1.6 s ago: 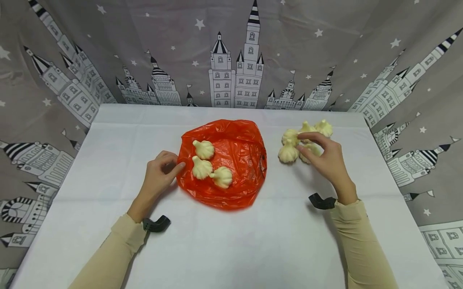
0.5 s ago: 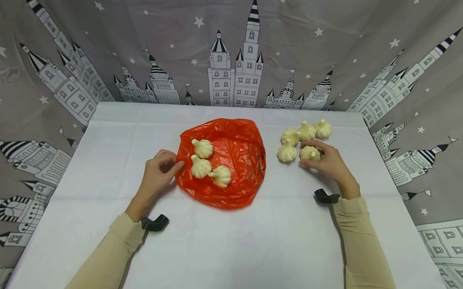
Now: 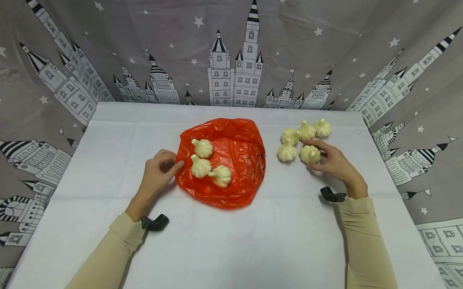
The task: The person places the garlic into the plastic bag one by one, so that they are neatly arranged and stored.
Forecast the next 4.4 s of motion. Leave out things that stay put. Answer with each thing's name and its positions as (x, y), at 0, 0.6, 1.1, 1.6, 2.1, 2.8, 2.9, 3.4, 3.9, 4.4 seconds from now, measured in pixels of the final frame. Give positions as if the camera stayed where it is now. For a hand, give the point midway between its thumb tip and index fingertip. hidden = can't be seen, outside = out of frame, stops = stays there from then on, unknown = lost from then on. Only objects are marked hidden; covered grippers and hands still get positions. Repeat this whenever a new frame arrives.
white garlic bulb: (310, 154) (312, 147) (311, 144) (307, 140) (297, 138) (280, 140) (278, 141) (255, 141) (241, 137) (228, 135)
right hand: (296, 155) (301, 146) (301, 144) (297, 140) (287, 138) (270, 140) (266, 141) (243, 141) (229, 136) (217, 135)

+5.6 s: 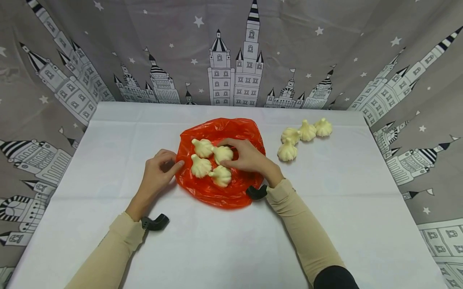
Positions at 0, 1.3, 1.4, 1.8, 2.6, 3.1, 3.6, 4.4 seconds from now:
right hand: (210, 155) (221, 147) (224, 147) (238, 145) (273, 141) (284, 136) (279, 140) (277, 140)

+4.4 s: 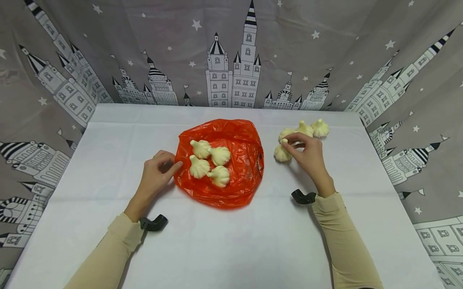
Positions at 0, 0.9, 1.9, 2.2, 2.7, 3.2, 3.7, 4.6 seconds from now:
white garlic bulb: (283, 152) (271, 142) (246, 132) (237, 130) (224, 132) (221, 135) (220, 138) (218, 142)
right hand: (275, 141) (262, 131) (237, 121) (227, 119) (213, 120) (210, 124) (208, 129) (206, 134)

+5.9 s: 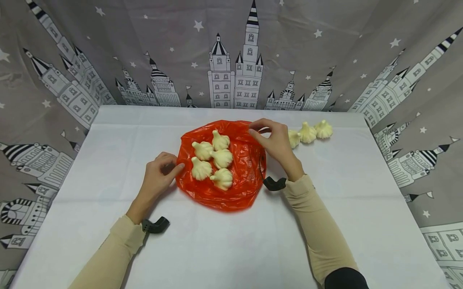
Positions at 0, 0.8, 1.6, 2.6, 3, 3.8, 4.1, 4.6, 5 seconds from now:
white garlic bulb: (293, 139) (293, 139) (291, 139) (289, 138) (277, 136) (257, 136) (250, 138) (240, 140) (238, 146)
right hand: (241, 128) (281, 130) (289, 131) (287, 132) (275, 130) (254, 130) (245, 132) (234, 134) (230, 140)

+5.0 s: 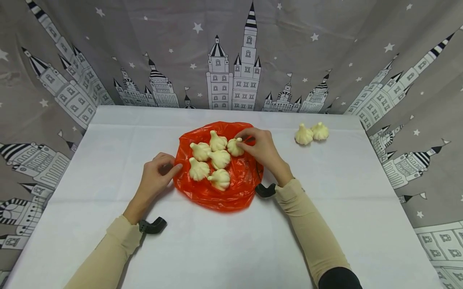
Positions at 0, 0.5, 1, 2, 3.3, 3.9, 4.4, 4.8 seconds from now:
white garlic bulb: (304, 135) (304, 135) (304, 135) (304, 135) (301, 136) (296, 133) (285, 133) (269, 141)
right hand: (228, 140) (227, 143) (236, 134) (286, 119) (292, 127) (288, 123) (276, 123) (257, 132)

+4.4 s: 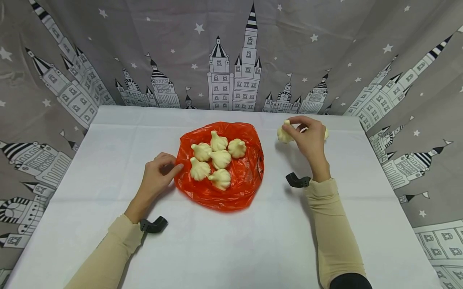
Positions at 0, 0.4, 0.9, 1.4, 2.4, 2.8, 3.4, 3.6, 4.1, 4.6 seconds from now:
white garlic bulb: (286, 133) (269, 141) (258, 152) (248, 160) (241, 165) stops
right hand: (277, 123) (257, 131) (244, 144) (234, 153) (225, 159) (228, 153) (240, 140) (243, 139) (266, 129) (277, 124)

